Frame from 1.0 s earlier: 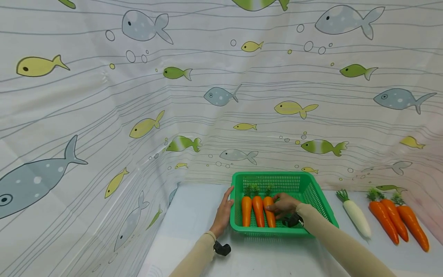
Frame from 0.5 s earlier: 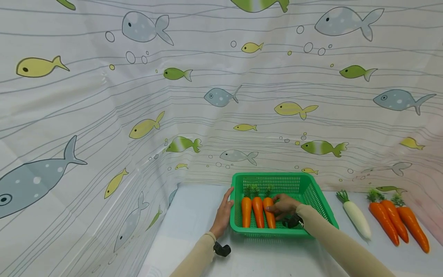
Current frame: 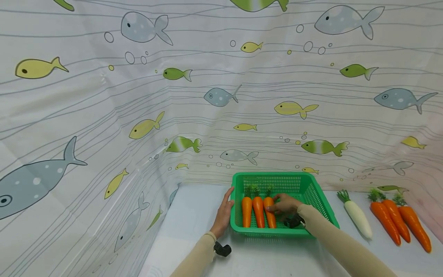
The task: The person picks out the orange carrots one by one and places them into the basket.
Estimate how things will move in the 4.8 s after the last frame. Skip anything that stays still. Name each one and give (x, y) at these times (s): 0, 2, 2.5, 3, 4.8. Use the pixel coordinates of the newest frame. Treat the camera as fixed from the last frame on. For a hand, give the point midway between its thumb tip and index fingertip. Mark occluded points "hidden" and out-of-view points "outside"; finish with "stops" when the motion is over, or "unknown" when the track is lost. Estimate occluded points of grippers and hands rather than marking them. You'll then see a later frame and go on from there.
orange carrot with green top: (385, 220) (385, 220) (382, 220) (380, 220) (360, 202)

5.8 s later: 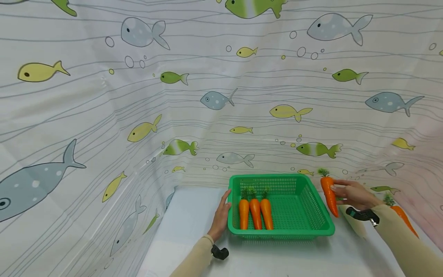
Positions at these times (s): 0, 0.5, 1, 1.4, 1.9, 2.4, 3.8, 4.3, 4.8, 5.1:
orange carrot with green top: (330, 195) (317, 193) (307, 196) (300, 199) (293, 203) (290, 208) (278, 212) stops
right hand: (330, 185) (315, 184) (303, 186) (296, 190) (289, 194) (287, 199) (275, 204) stops

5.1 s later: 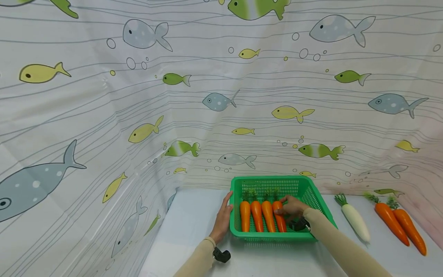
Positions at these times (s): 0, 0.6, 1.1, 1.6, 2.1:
right hand: (275, 209) (274, 209) (275, 207) (278, 205) (292, 194)

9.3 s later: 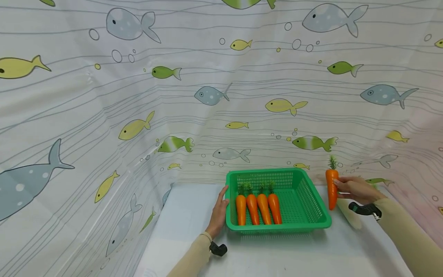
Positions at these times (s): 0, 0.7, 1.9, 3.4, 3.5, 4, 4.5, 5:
orange carrot with green top: (332, 188) (326, 186) (303, 186) (290, 204) (289, 204) (285, 206) stops
right hand: (332, 182) (327, 179) (301, 180) (289, 203) (288, 203) (284, 204) (282, 205) (282, 200)

